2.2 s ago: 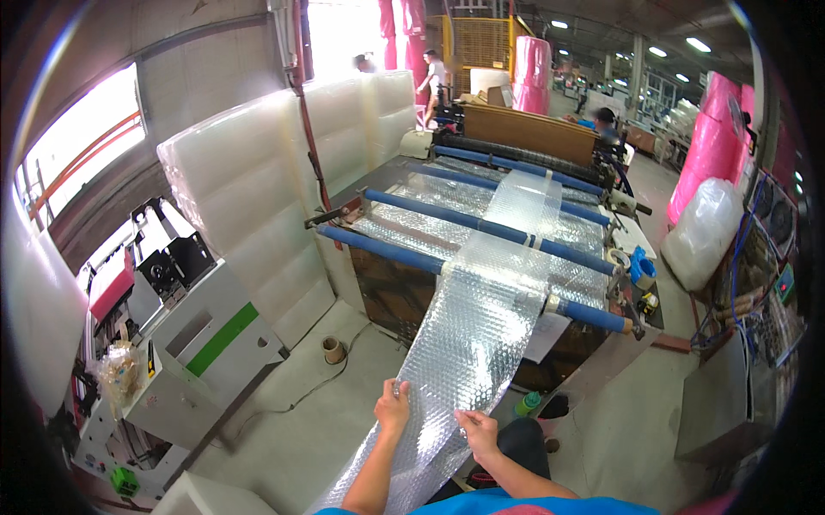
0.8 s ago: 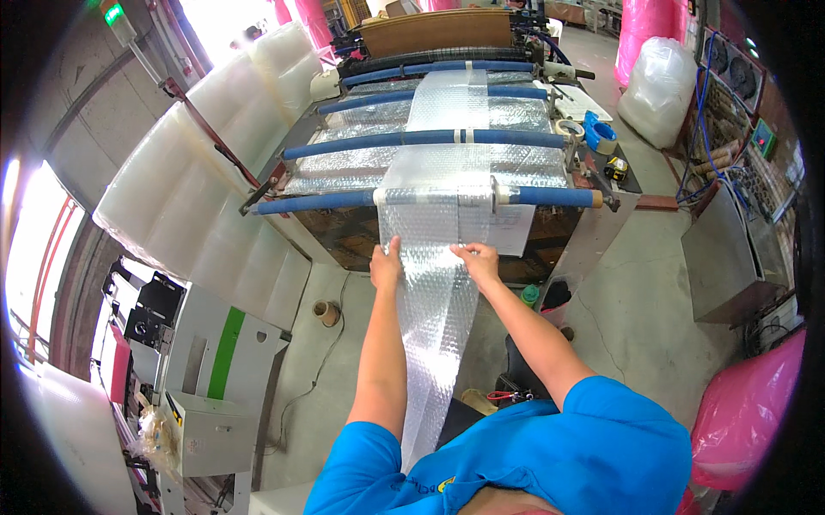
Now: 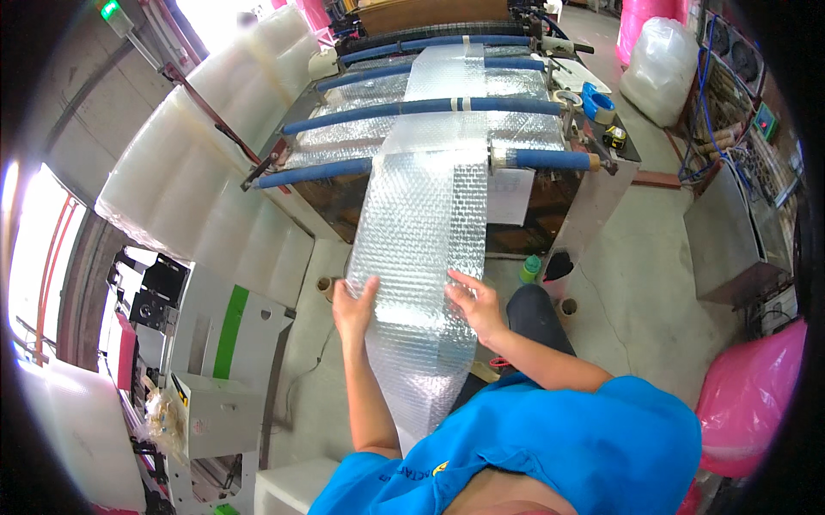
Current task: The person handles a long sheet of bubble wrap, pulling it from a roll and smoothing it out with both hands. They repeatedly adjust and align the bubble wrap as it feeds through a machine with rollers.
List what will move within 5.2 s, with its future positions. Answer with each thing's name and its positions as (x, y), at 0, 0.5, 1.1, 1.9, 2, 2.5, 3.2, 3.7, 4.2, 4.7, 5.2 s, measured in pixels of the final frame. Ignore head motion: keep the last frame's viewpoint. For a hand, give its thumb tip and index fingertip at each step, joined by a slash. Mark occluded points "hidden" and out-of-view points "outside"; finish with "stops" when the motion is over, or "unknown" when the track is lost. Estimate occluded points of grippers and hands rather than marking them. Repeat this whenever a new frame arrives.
long clear bubble wrap sheet: (420, 245) (426, 245) (435, 240) (436, 232) (436, 232) (436, 239) (430, 248) (432, 240) (430, 236) (425, 227) (416, 219)
left hand: (376, 280)/(358, 284) (388, 292)/(371, 293) (407, 280)/(394, 288) (407, 243)/(391, 247) (403, 227)/(387, 232) (414, 281)/(395, 277) (378, 300)/(372, 305) (375, 283)/(358, 278) (284, 270)/(255, 250) (342, 258)/(320, 242) (345, 262)/(320, 245)
right hand: (450, 289)/(448, 280) (448, 303)/(452, 307) (457, 291)/(460, 293) (458, 249)/(461, 251) (457, 234)/(460, 234) (459, 294)/(456, 292) (449, 310)/(450, 313) (454, 296)/(458, 295) (453, 296)/(457, 297) (447, 283)/(451, 283) (442, 194)/(447, 195)

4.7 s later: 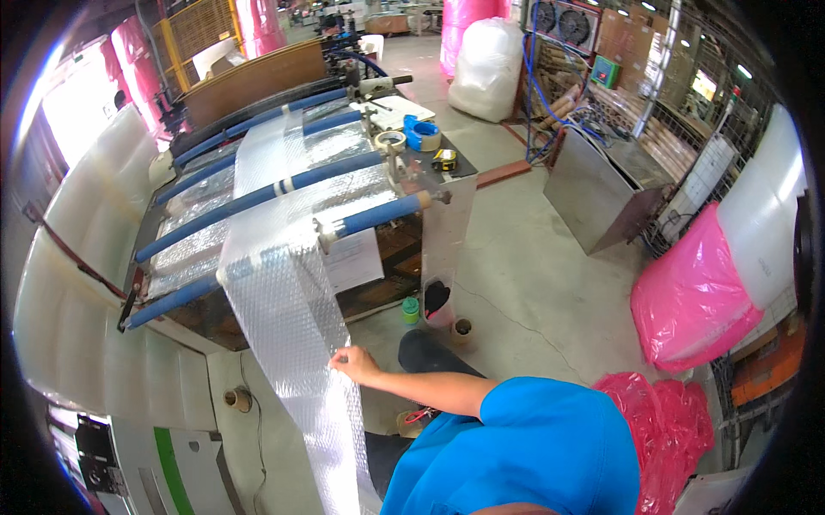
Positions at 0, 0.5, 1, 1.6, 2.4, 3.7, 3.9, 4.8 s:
long clear bubble wrap sheet: (290, 319) (276, 320) (285, 318) (285, 318) (285, 318) (296, 324) (283, 337) (300, 325)
left hand: (223, 387)/(198, 376) (227, 389)/(200, 379) (228, 401)/(199, 392) (225, 401)/(192, 394) (168, 438)/(120, 431) (298, 375)/(282, 378) (289, 408)/(272, 411) (304, 389)/(297, 401)
right hand: (333, 365)/(337, 362) (291, 286)/(297, 284) (302, 271)/(317, 140) (680, 136)/(690, 146) (384, 258)/(392, 212) (352, 365)/(344, 365) (350, 382)/(342, 382) (344, 371)/(351, 371)

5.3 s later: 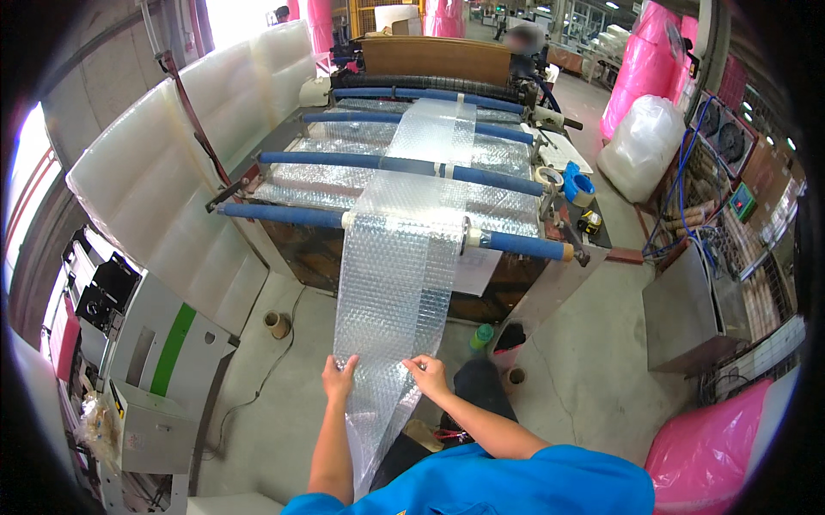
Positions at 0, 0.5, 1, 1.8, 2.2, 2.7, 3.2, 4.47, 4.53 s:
long clear bubble wrap sheet: (393, 299) (395, 297) (394, 286) (375, 313) (394, 307) (393, 300) (394, 298) (382, 315) (382, 312)
left hand: (357, 359)/(341, 363) (357, 357)/(342, 361) (366, 276)/(348, 275) (310, 377)/(310, 387) (338, 368)/(338, 377) (345, 356)/(341, 364) (346, 358)/(343, 364) (334, 356)/(316, 354) (329, 353)/(314, 353)
right hand: (405, 363)/(410, 366) (407, 361)/(413, 364) (422, 274)/(426, 278) (412, 368)/(405, 368) (400, 376)/(401, 378) (402, 364)/(408, 368) (404, 364)/(411, 369) (408, 380)/(406, 376) (415, 376)/(414, 368)

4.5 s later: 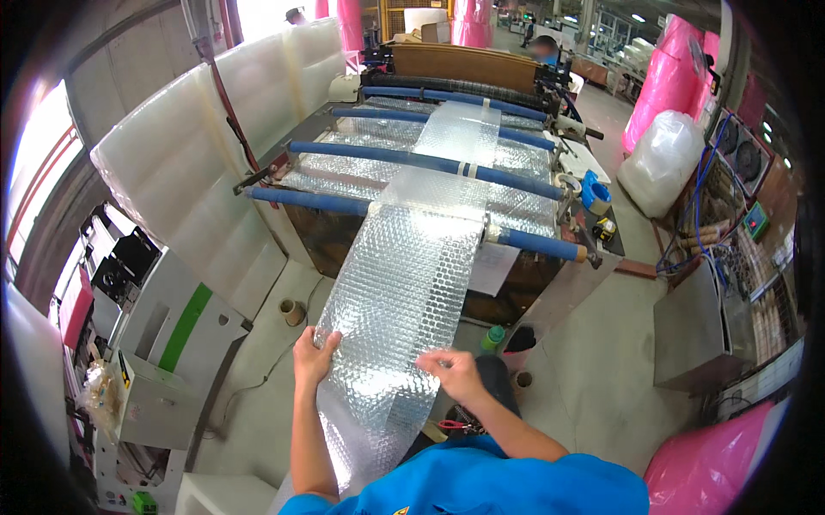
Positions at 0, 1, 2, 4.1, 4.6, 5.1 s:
long clear bubble wrap sheet: (397, 299) (402, 302) (409, 304) (413, 270) stops
left hand: (342, 338)/(327, 338) (355, 344)/(346, 349) (367, 301)/(354, 302) (380, 260)/(362, 265) (375, 274)/(358, 279) (388, 240)/(367, 247)

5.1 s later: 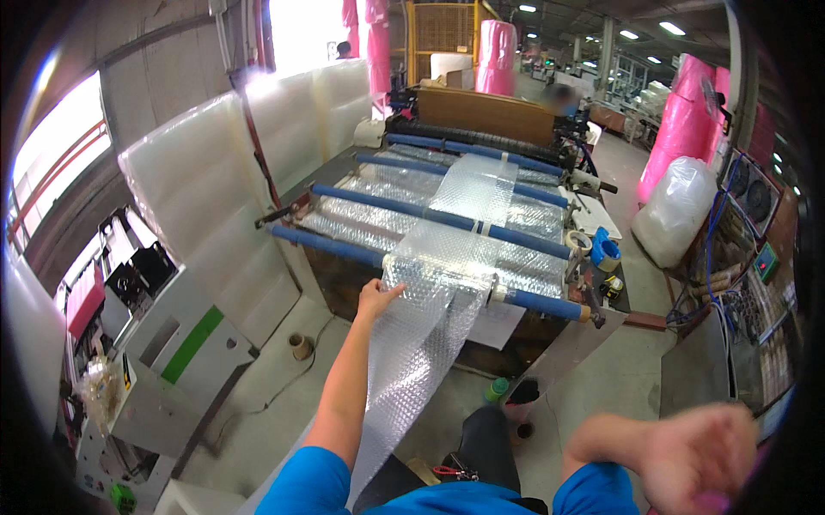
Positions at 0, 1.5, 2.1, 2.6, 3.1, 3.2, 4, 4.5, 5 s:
long clear bubble wrap sheet: (423, 322) (414, 332) (415, 340) (416, 334) (421, 332) (418, 337) stops
left hand: (401, 290)/(380, 294) (358, 374)/(351, 379) (366, 373)/(359, 378) (370, 367)/(363, 369) (393, 307)/(371, 307) (394, 321)/(370, 318) (377, 373)/(361, 373) stops
right hand: (707, 485)/(712, 472) (425, 408)/(423, 415) (428, 409)/(427, 412) (431, 404)/(431, 412) (454, 335)/(453, 347) (448, 344)/(446, 356) (429, 398)/(428, 406) stops

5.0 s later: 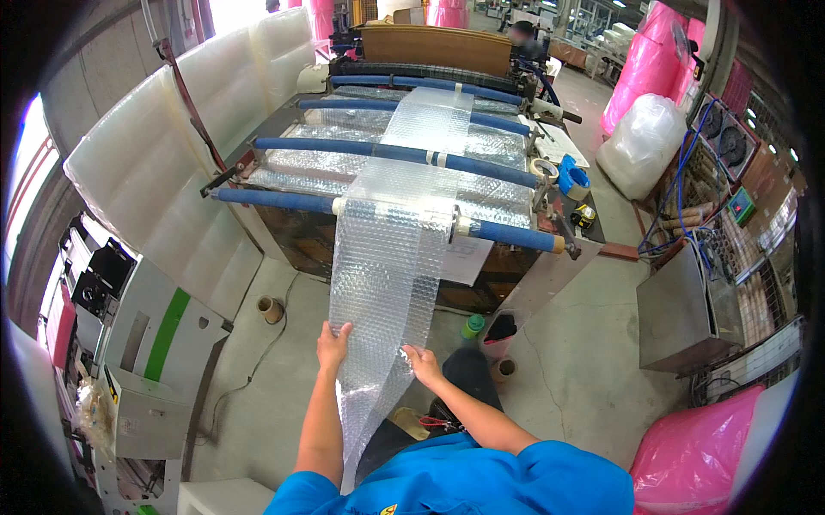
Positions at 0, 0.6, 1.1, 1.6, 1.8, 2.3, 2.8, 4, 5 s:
long clear bubble wrap sheet: (385, 286) (386, 284) (386, 266) (373, 292) (370, 293) (377, 292) (374, 291) (389, 271) (385, 283)
left hand: (350, 326)/(335, 327) (352, 313)/(338, 312) (357, 249)/(335, 243) (332, 349)/(313, 343) (317, 349)/(305, 348) (302, 338)/(308, 343) (306, 328)/(302, 337) (350, 243)/(335, 249) (353, 336)/(331, 335)
right hand: (405, 348)/(403, 350) (411, 335)/(411, 338) (425, 260)/(426, 273) (394, 365)/(397, 375) (392, 367)/(393, 377) (398, 367)/(398, 378) (395, 372)/(401, 385) (428, 263)/(426, 273) (408, 347)/(411, 356)

